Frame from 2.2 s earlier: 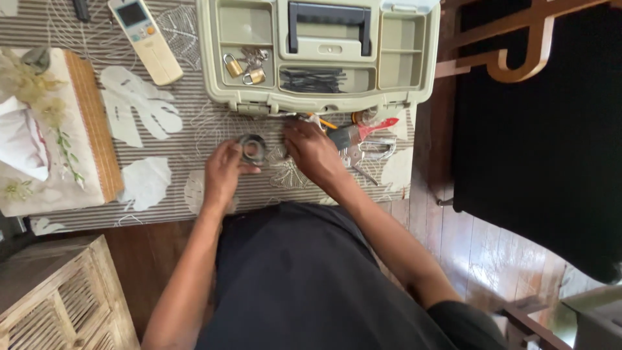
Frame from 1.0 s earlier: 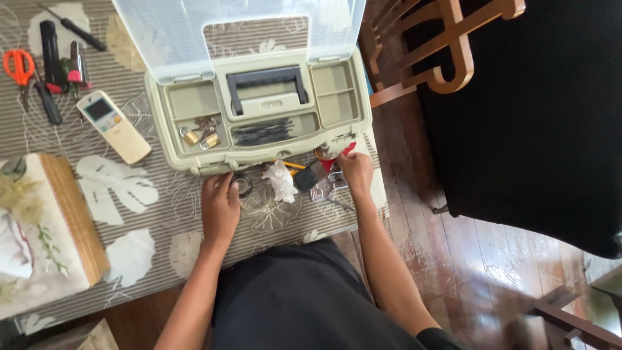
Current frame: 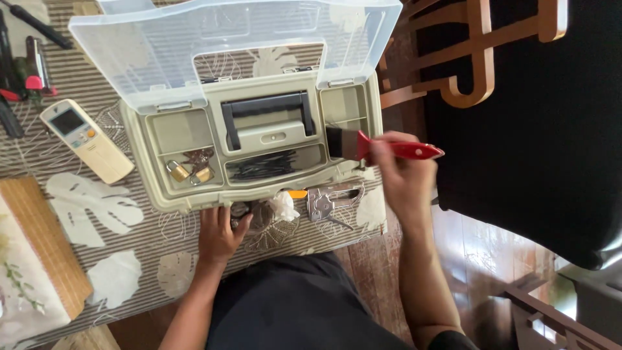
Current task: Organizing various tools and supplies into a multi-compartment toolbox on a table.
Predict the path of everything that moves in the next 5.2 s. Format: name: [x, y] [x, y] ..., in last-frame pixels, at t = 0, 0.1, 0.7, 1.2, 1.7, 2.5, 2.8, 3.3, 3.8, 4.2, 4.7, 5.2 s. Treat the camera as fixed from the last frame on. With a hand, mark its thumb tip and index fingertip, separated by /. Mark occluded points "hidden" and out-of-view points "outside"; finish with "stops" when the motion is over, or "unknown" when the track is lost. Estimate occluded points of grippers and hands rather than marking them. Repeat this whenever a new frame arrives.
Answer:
red-handled paintbrush: [379, 148] [378, 140] [408, 134] [380, 110] [396, 108] [374, 149] [359, 145] [407, 115] [399, 119] [240, 171] [131, 150] [98, 152]
black tape roll: [239, 213] [240, 213] [241, 212] [242, 214] [243, 211] [241, 206] [241, 206] [240, 203] [244, 200] [240, 206] stops
left hand: [251, 216]/[228, 195] [251, 215]/[229, 197] [252, 212]/[230, 196] [252, 211]/[229, 193] [252, 211]/[230, 195] [253, 214]/[229, 190] [251, 212]/[229, 189] [250, 210]/[228, 187] [254, 209]/[232, 188] [252, 211]/[224, 189] [246, 210]/[222, 185] [238, 207]/[218, 183]
right hand: [378, 146]/[377, 141] [370, 139]/[376, 128] [398, 132]/[403, 119] [369, 110]/[373, 97] [390, 105]/[392, 93] [368, 148]/[366, 127] [353, 142]/[357, 127] [395, 108]/[398, 99] [390, 115]/[393, 101] [247, 170]/[232, 158] [154, 157]/[138, 148] [119, 146]/[105, 128]

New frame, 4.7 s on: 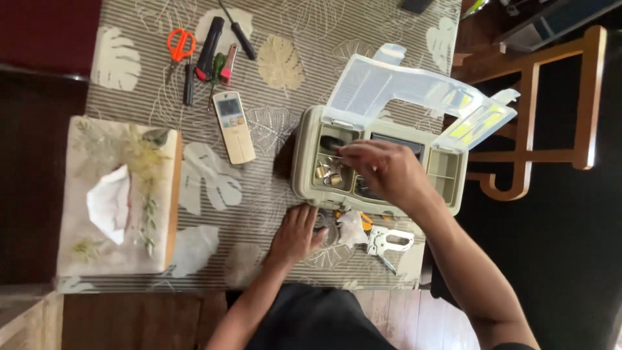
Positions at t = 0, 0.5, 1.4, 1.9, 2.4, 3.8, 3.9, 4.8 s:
red-handled paintbrush: [355, 156] [364, 153] [504, 217] [502, 238] [509, 231] [510, 222] [487, 232] [512, 278]
black tape roll: [319, 224] [318, 221] [315, 221] [318, 224] [321, 227] [321, 227] [321, 227] [328, 263]
left hand: [326, 229]/[314, 201] [320, 224]/[309, 198] [321, 230]/[313, 203] [398, 204]/[412, 191] [401, 154]/[403, 151] [339, 232]/[348, 223] [317, 246]/[320, 236] [340, 273]/[324, 238]
right hand: [350, 164]/[340, 154] [352, 150]/[354, 135] [493, 206]/[505, 202] [494, 232]/[503, 225] [505, 226]/[511, 220] [499, 215]/[508, 208] [478, 223]/[484, 215] [507, 269]/[514, 265]

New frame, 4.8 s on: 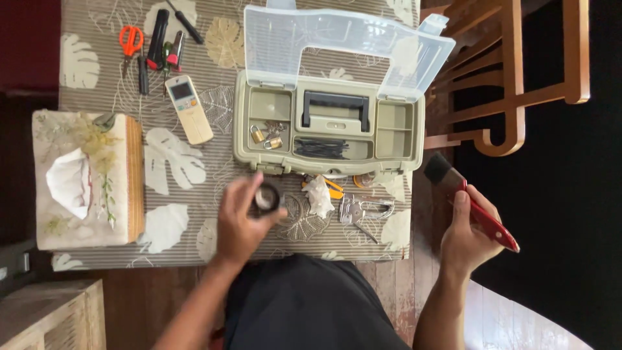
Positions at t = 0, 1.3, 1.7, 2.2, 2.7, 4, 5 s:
red-handled paintbrush: [469, 200] [507, 222] [505, 216] [506, 225] [474, 161] [433, 162] [404, 153]
black tape roll: [264, 198] [405, 144] [406, 143] [403, 139] [400, 138] [397, 138] [408, 138]
left hand: [286, 212]/[260, 175] [404, 163]/[403, 129] [406, 162]/[406, 126] [402, 149]/[401, 119] [394, 135]/[395, 117] [394, 139]/[388, 121] [379, 161]/[379, 133]
right hand: [461, 190]/[470, 186] [504, 214]/[513, 210] [502, 209]/[511, 207] [502, 218]/[511, 215] [462, 147]/[459, 158] [410, 140]/[418, 141] [384, 153]/[394, 147]

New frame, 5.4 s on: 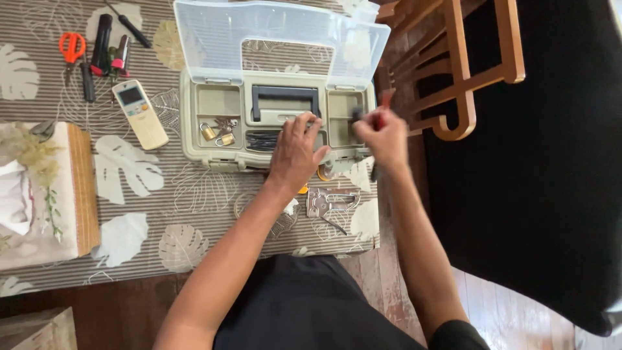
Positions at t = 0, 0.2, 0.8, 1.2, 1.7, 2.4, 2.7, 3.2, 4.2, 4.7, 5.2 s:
red-handled paintbrush: [379, 134] [386, 111] [360, 109] [368, 117] [346, 200] [323, 216] [321, 223] [328, 208] [302, 192] [295, 198] [274, 198]
black tape roll: [358, 121] [366, 100] [341, 105] [342, 107] [309, 191] [217, 194] [218, 194] [224, 193] stops
crumpled white tissue: [291, 206] [291, 206] [291, 206] [291, 206] [291, 206] [291, 206] [291, 206] [284, 193] [198, 191] [184, 170] [200, 185]
yellow stapler: [303, 190] [303, 190] [303, 190] [303, 190] [303, 190] [303, 190] [303, 190] [303, 190] [279, 182] stops
left hand: [329, 150]/[319, 118] [330, 152]/[321, 121] [329, 152]/[320, 121] [326, 146]/[320, 121] [261, 212]/[261, 187] [216, 194]/[213, 182] [215, 194]/[208, 181] [284, 212]/[271, 184] [194, 195]/[186, 186] [173, 172]/[163, 160] [108, 100]/[101, 90]
right hand: [356, 125]/[363, 127] [359, 111]/[364, 104] [336, 115]/[347, 110] [348, 126]/[353, 107] [325, 204]/[317, 189] [305, 217]/[318, 215] [301, 223]/[314, 221] [311, 209]/[320, 209] [283, 197]/[288, 173] [275, 200]/[282, 180] [257, 194]/[263, 183]

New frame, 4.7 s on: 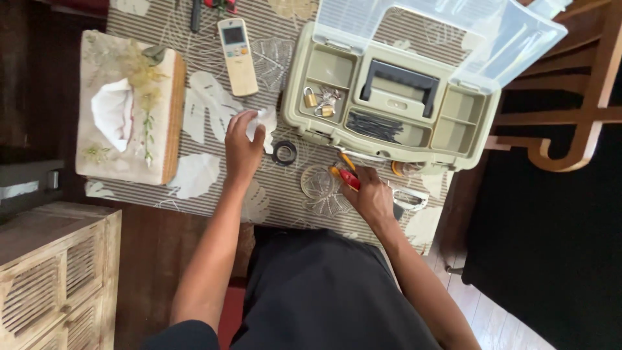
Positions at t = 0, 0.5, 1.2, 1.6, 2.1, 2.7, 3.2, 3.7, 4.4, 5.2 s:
red-handled paintbrush: [365, 191] [351, 187] [347, 175] [383, 157] [550, 237] [551, 171] [431, 143] [488, 175] [496, 163] [523, 212]
crumpled white tissue: [261, 124] [273, 147] stops
black screwdriver handle: [195, 17] [195, 17] [212, 17] [336, 123] [396, 175] [352, 140] [336, 139] [377, 139] [339, 116] [414, 147]
metal screwdriver shaft: outside outside outside [366, 116] [547, 198] [520, 145] [478, 148] [440, 150] [426, 149] [490, 159]
yellow stapler: [342, 167] [341, 166] [345, 165] [361, 190] stops
left hand: [260, 128]/[255, 114] [216, 32]/[212, 19] [213, 31]/[207, 13] [321, 134]/[336, 111] [392, 182]/[406, 166] [352, 153]/[352, 131] [335, 151]/[333, 130] [374, 148]/[378, 129] [339, 126]/[336, 107] [410, 157]/[417, 137]
right hand: [344, 185]/[357, 167] [335, 177]/[343, 168] [327, 165]/[330, 162] [364, 128]/[364, 120] [570, 204]/[557, 205] [539, 138]/[528, 139] [409, 140]/[398, 132] [464, 163]/[462, 151] [461, 168]/[457, 154] [499, 189]/[496, 186]

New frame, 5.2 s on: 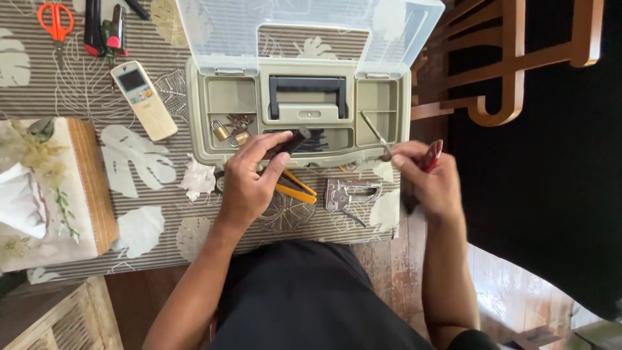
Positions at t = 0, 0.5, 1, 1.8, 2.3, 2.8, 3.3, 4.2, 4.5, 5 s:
red-handled paintbrush: [424, 175] [351, 199] [382, 199] [342, 209] [357, 180] [449, 102] [462, 44] [411, 179] [404, 178] [403, 184]
clear plastic toolbox lid: [311, 24] [311, 24] [311, 24] [311, 24] [311, 24] [311, 24] [316, 30] [304, 122] stops
black screwdriver handle: [290, 144] [273, 163] [281, 191] [291, 202] [282, 189] [196, 130] [172, 21] [207, 177] stops
metal screwdriver shaft: [375, 132] [299, 173] [355, 170] [325, 180] [312, 170] [249, 82] outside [210, 153] [191, 153] [193, 151]
left hand: [287, 156]/[287, 134] [291, 163]/[296, 162] [291, 194]/[290, 176] [307, 203]/[304, 188] [303, 193]/[291, 180] [220, 122]/[213, 129] [197, 3]/outside [240, 165]/[209, 137] [239, 160]/[190, 129] [241, 159]/[190, 129]
right hand: [396, 158]/[394, 156] [319, 195]/[317, 191] [354, 174]/[353, 164] [308, 198]/[310, 188] [323, 162]/[322, 159] [429, 59]/[423, 52] [444, 18]/[441, 12] [380, 156]/[406, 125] [376, 158]/[398, 124] [377, 158]/[396, 131]

